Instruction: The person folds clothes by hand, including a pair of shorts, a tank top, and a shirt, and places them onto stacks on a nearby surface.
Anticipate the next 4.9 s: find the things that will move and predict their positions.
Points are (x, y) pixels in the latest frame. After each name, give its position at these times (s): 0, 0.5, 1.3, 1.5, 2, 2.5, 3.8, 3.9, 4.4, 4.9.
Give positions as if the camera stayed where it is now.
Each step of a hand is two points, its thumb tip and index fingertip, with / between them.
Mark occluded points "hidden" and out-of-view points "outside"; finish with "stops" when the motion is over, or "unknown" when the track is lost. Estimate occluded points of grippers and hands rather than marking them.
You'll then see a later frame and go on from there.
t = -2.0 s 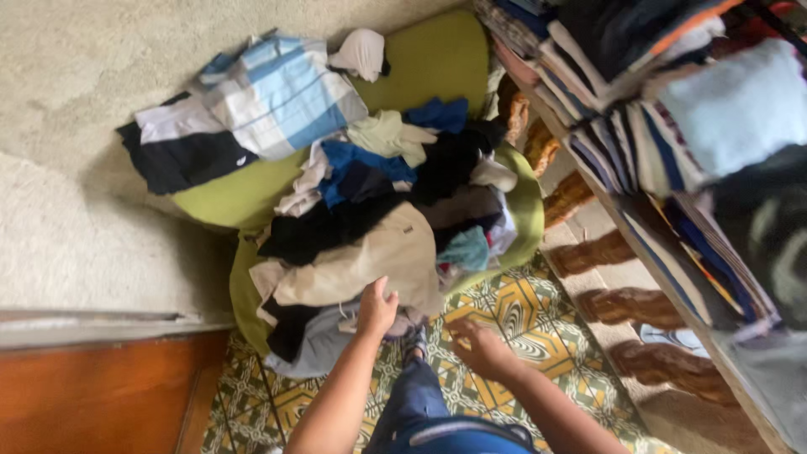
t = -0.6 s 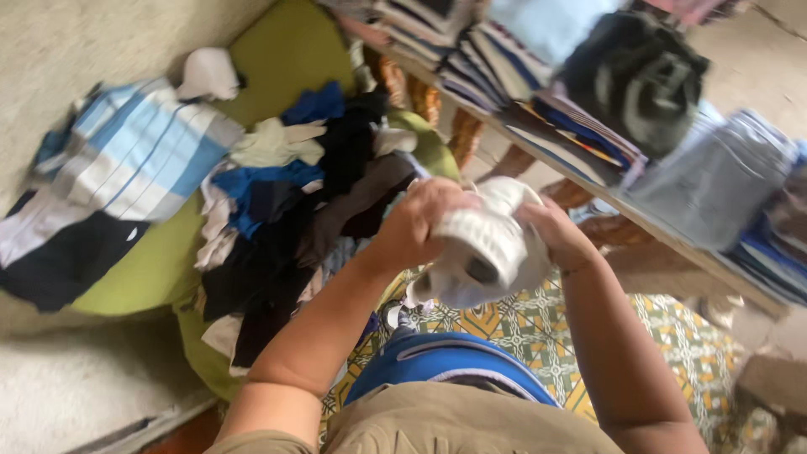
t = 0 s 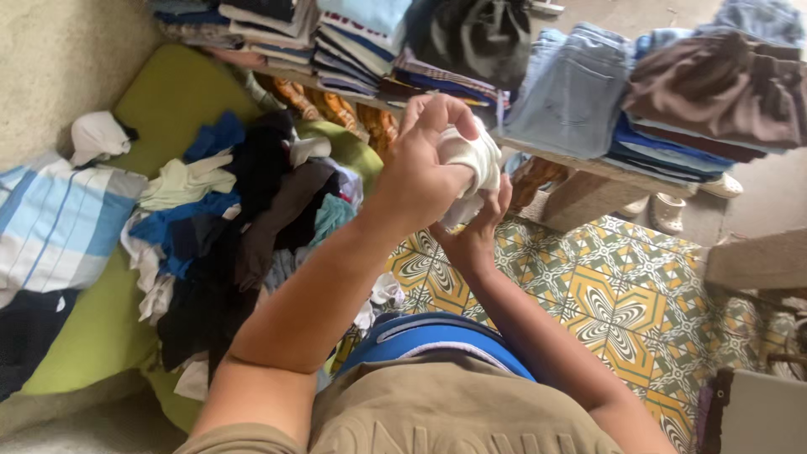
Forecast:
beige shorts: (469, 177) (460, 180) (543, 193) (514, 198) (514, 204) (496, 221) (515, 409) (529, 429) outside outside
left hand: (465, 162)/(466, 133) (342, 82)/(345, 100) (378, 98)/(365, 108) (435, 93)/(430, 102) (471, 186)/(460, 132) (421, 163)/(463, 175) (481, 358)/(473, 345) (493, 376)/(490, 365) outside outside
right hand: (428, 218)/(490, 184) (605, 170)/(605, 153) (747, 229)/(716, 222) (669, 181)/(639, 171) (569, 241)/(594, 194) (550, 257)/(538, 233) outside outside outside outside

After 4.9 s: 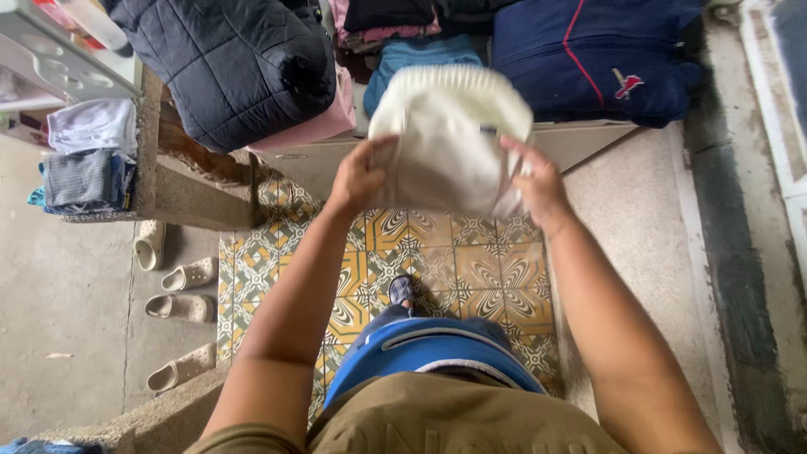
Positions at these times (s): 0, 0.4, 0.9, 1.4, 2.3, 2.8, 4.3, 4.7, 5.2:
beige shorts: (448, 141) (440, 69) (435, 66) (421, 132) hidden hidden hidden hidden hidden
left hand: (376, 184)/(397, 145) (393, 131)/(399, 96) (438, 107)/(424, 79) (402, 332)/(385, 318) outside outside outside outside outside
right hand: (515, 183)/(504, 142) (490, 109)/(483, 82) (440, 110)/(443, 77) (408, 268)/(383, 264) outside outside outside outside outside

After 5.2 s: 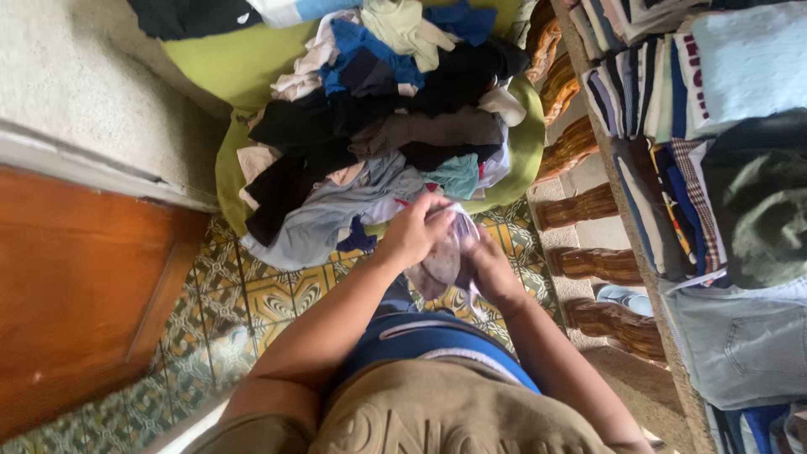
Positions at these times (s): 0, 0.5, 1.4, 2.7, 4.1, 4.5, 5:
pale pink floral bra: (448, 255) (494, 156) outside outside stops
pale green underwear: (397, 25) (397, 25) (397, 25) outside (598, 85) (606, 138) (646, 229)
left hand: (454, 219)/(446, 207) (448, 143)/(454, 125) outside outside (637, 50)/(629, 43) (670, 91)/(655, 96) (711, 165)/(704, 162)
right hand: (467, 238)/(454, 227) (499, 149)/(493, 132) (516, 38)/(500, 37) outside (652, 61)/(632, 44) (647, 132)/(640, 123) (712, 242)/(703, 240)

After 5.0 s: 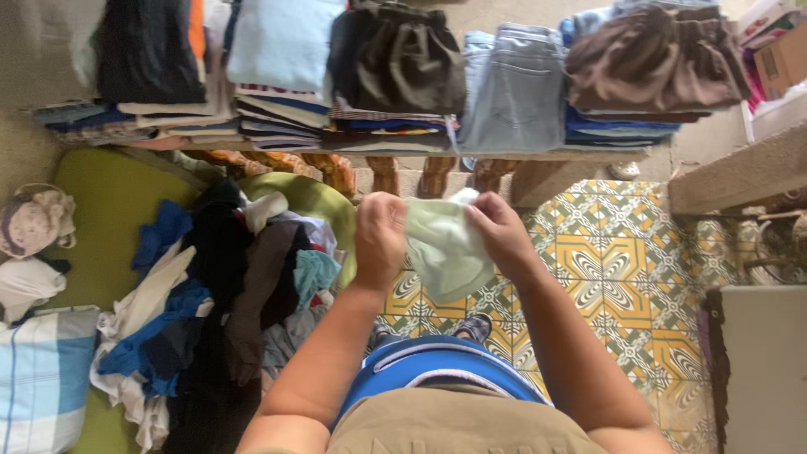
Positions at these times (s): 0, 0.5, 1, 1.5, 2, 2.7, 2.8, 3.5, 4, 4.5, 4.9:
pale green underwear: (444, 246) (481, 207) (500, 208) (519, 170) (524, 185) (540, 201) (534, 187) (533, 239) (473, 299) (473, 299) (471, 286)
left hand: (397, 204)/(393, 206) (534, 173)/(546, 168) (551, 186)/(554, 174) (474, 81)/(477, 92) (462, 50)/(460, 55) (551, 123)/(557, 109) (562, 194)/(572, 171) (584, 86)/(591, 91) (483, 213)/(484, 216) (450, 248)/(448, 248) (450, 245)/(451, 244)
right hand: (473, 204)/(469, 206) (453, 270)/(446, 261) (588, 176)/(559, 176) (646, 155)/(606, 147) (634, 172)/(601, 155) (628, 181)/(609, 173) (608, 172)/(584, 171) (590, 238)/(600, 225) (523, 282)/(530, 278) (475, 292)/(476, 293) (458, 291)/(460, 291)

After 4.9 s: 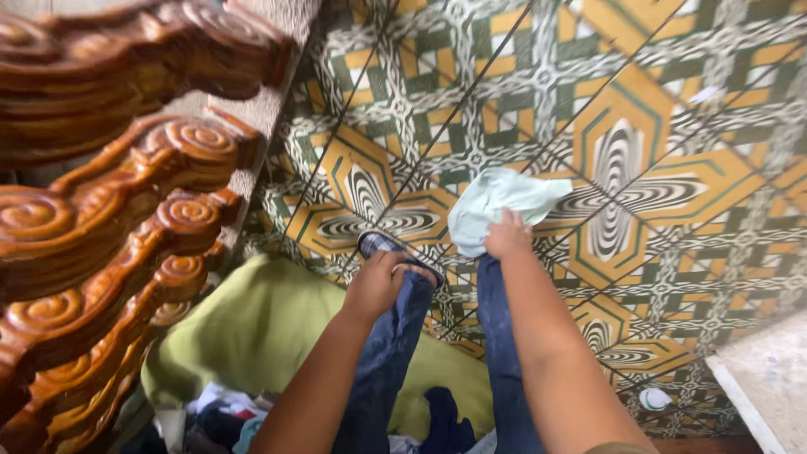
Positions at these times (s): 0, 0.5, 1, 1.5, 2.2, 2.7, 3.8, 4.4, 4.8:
pale green underwear: (498, 206) (454, 270) outside hidden hidden hidden hidden hidden hidden
left hand: (401, 268)/(402, 257) (448, 336)/(468, 304) outside unknown
right hand: (489, 239)/(491, 228) (454, 352)/(446, 341) outside unknown

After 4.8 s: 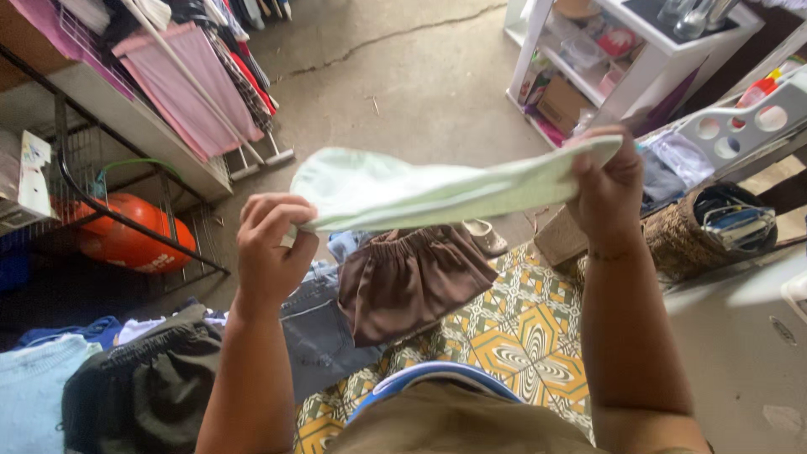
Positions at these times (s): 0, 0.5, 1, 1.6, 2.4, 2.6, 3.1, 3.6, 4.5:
pale green underwear: (429, 189) (411, 237) (412, 249) (412, 246) (412, 259) (408, 259) (416, 260) (411, 258) (370, 270)
left hand: (309, 228)/(309, 223) (340, 298)/(344, 285) (348, 285)/(355, 262) (392, 278)/(385, 248) (345, 256)/(344, 242) (331, 250)/(334, 237) (398, 272)/(400, 247) (407, 277)/(397, 245) (346, 275)/(350, 248)
right hand: (585, 160)/(582, 149) (493, 262)/(488, 259) (465, 263)/(470, 246) (446, 259)/(456, 230) (462, 221)/(464, 216) (474, 216)/(481, 213) (471, 246)/(475, 246) (474, 250)/(480, 236) (410, 270)/(427, 252)

